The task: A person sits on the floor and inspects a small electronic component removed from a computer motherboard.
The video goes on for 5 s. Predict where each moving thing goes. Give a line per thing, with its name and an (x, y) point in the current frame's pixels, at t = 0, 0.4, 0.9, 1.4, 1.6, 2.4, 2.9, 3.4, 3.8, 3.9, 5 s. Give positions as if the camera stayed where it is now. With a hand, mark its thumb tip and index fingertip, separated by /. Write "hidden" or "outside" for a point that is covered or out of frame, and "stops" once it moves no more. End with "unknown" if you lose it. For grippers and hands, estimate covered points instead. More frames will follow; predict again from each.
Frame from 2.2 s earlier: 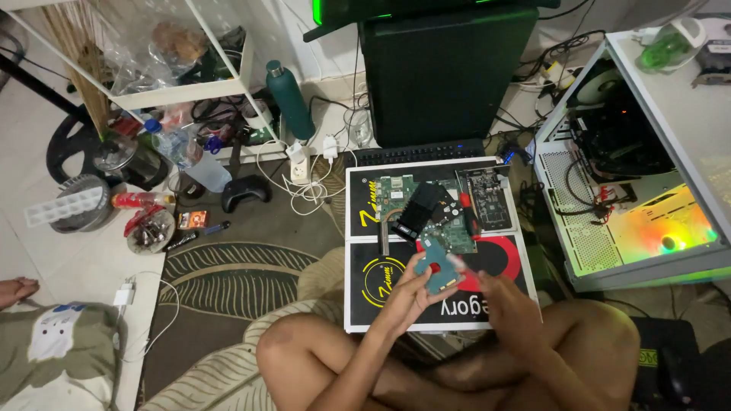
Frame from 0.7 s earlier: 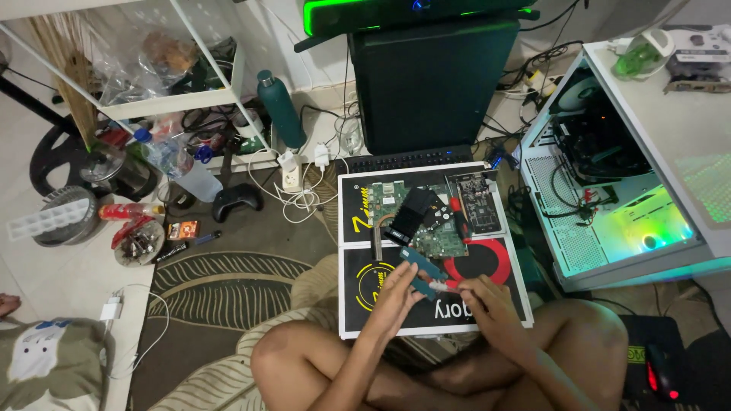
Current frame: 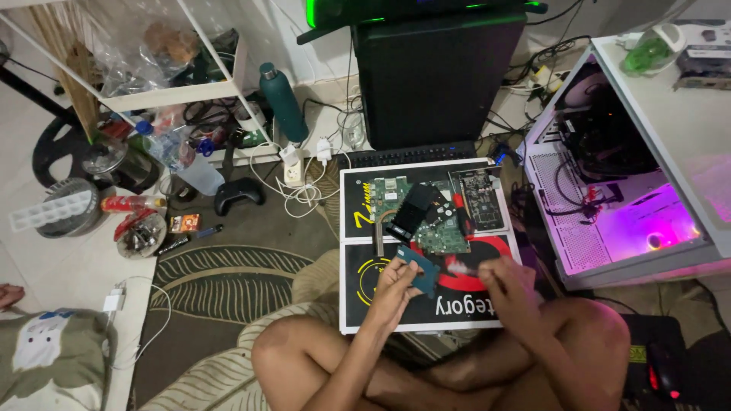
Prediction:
small blue-green circuit board: (419, 272) (420, 270) (420, 274) (431, 281) (440, 279) (425, 285) stops
toothbrush: (466, 271) (441, 303) (459, 291) (467, 281) (460, 291) (435, 306) (444, 291) (446, 286) (439, 286) (439, 277) hidden
left hand: (414, 266)/(417, 265) (415, 267)/(419, 265) (414, 268)/(419, 268) (425, 277)/(430, 277) (425, 271)/(440, 262) (405, 257)/(429, 247) (407, 259)/(440, 254) (396, 254)/(441, 253) (390, 254)/(438, 253) (388, 254)/(436, 252) (406, 257)/(429, 253)
right hand: (484, 276)/(480, 271) (459, 304)/(454, 301) (477, 291)/(474, 290) (457, 310)/(463, 277) (461, 303)/(460, 290) (460, 320)/(451, 311) (466, 317)/(444, 300) (456, 306)/(454, 306) (462, 299)/(446, 287) (456, 292)/(446, 286) (470, 324)/(450, 312)

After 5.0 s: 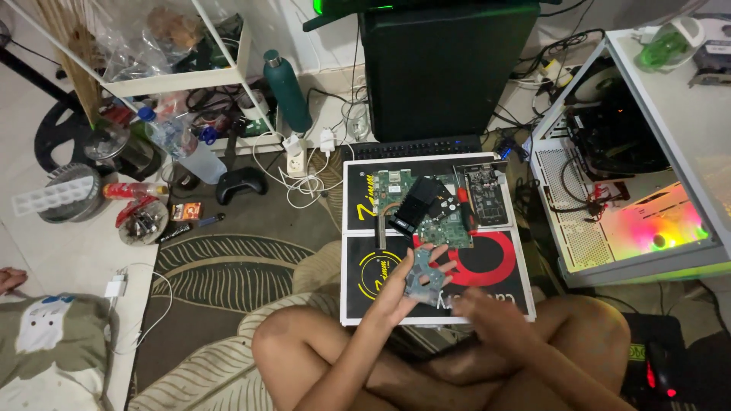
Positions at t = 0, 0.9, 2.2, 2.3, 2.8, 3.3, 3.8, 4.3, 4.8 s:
toothbrush: hidden hidden (428, 296) (454, 256) (445, 269) (450, 287) (446, 291) (441, 295) (434, 298)
left hand: (408, 250)/(432, 246) (396, 248)/(439, 248) (387, 246)/(439, 244) (386, 245)/(438, 243) (411, 252)/(429, 241) (412, 254)/(433, 245) (394, 255)/(440, 248) stops
right hand: (472, 317)/(452, 305) (480, 307)/(450, 290) (474, 304)/(448, 288) (481, 277)/(470, 263) (486, 294)/(465, 277) (474, 307)/(472, 293) (464, 342)/(478, 370) (459, 343)/(452, 301) (447, 365)/(447, 309)

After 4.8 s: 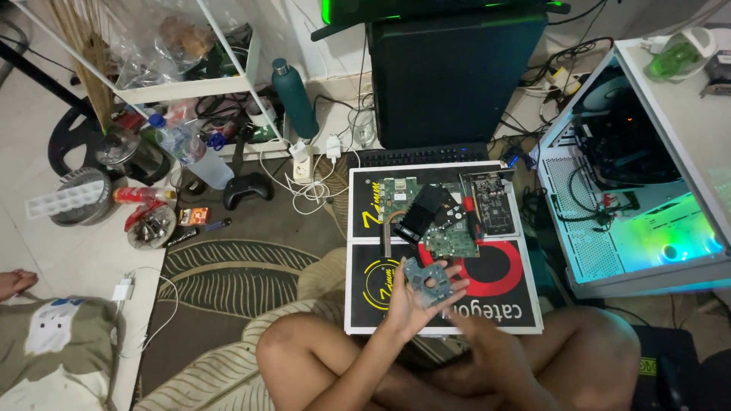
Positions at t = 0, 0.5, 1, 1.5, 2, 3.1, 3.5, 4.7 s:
toothbrush: (439, 304) (433, 307) (431, 300) (428, 283) (429, 285) (455, 282) (430, 308) (443, 294)
right hand: (452, 373)/(452, 315) (468, 344)/(445, 309) (463, 332)/(445, 305) (462, 316)/(443, 289) (461, 316)/(447, 298) (486, 318)/(469, 288) (458, 351)/(447, 317) (479, 328)/(462, 305)

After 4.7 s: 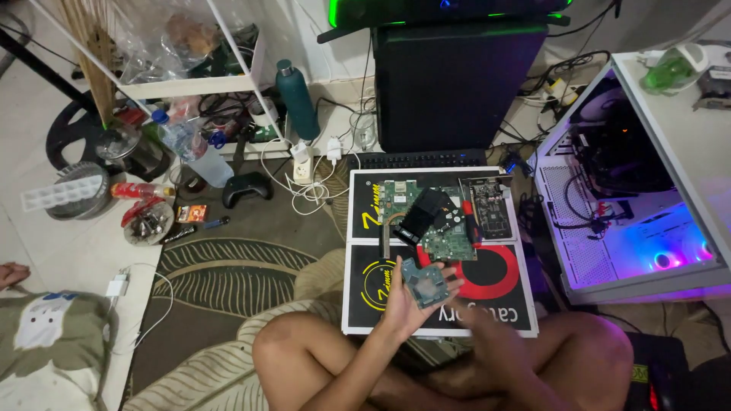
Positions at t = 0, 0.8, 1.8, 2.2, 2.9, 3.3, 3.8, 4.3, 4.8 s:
small blue-green circuit board: (425, 284) (427, 286) (435, 289) (440, 290) stops
toothbrush: (441, 298) (426, 300) (463, 282) (463, 293) (459, 270) (441, 310) (451, 283) (458, 270) (447, 294)
left hand: (396, 259)/(442, 263) (398, 259)/(445, 266) (412, 263)/(448, 271) (422, 265)/(449, 259) (415, 262)/(456, 267) stops
right hand: (476, 333)/(460, 309) (465, 329)/(441, 303) (484, 285)/(489, 280) (475, 300)/(478, 296) (480, 271)/(495, 272) (454, 309)/(464, 306) (472, 281)/(458, 284) (481, 273)/(494, 275) (462, 292)/(485, 297)

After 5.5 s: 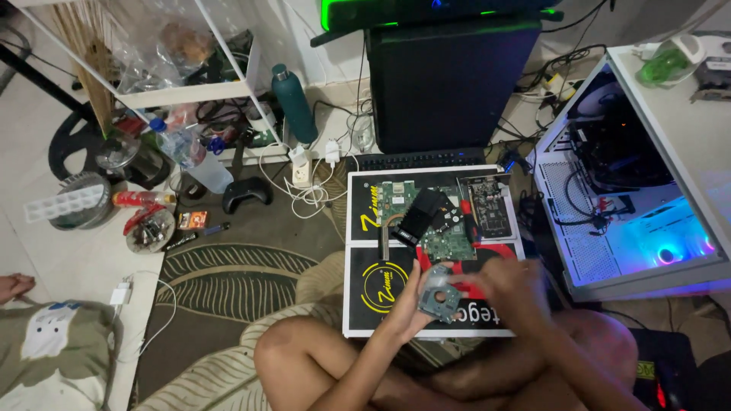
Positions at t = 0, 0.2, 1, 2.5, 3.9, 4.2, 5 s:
toothbrush: (451, 279) (455, 268) (442, 297) (455, 266) (459, 279) (456, 285) (444, 291)
left hand: (414, 261)/(453, 263) (413, 261)/(451, 263) (414, 262)/(453, 264) (415, 260)/(453, 260) (415, 260)/(444, 253) stops
right hand: (478, 283)/(463, 275) (468, 277)/(477, 281) (458, 295)/(453, 285) (474, 262)/(482, 267) (485, 280)/(489, 284) (475, 288)/(486, 284) (450, 294)/(469, 287)

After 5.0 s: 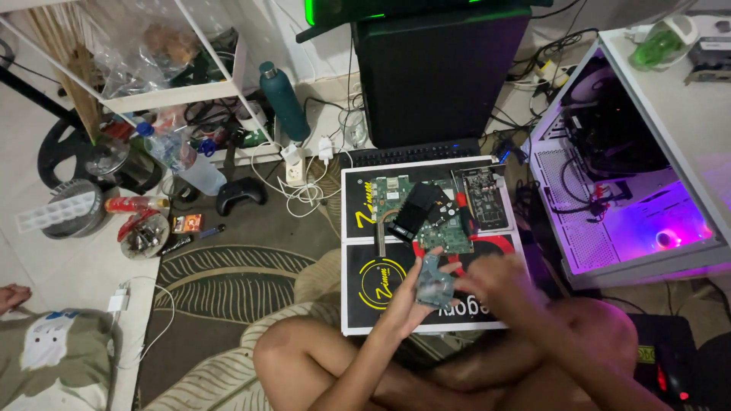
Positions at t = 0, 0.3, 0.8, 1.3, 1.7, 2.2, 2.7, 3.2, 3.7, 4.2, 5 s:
toothbrush: (444, 287) (444, 278) (439, 300) (451, 263) (439, 295) (455, 273) (455, 270) (443, 300) (455, 282) (463, 271) (445, 274)
right hand: (450, 289)/(469, 281) (452, 275)/(471, 272) (443, 296)/(462, 283) (455, 266)/(481, 266) (448, 292)/(465, 283) (469, 273)/(484, 269) (467, 270)/(489, 272) (463, 297)/(465, 294) (469, 290)/(494, 293) (488, 274)/(495, 272) (458, 277)/(479, 281)

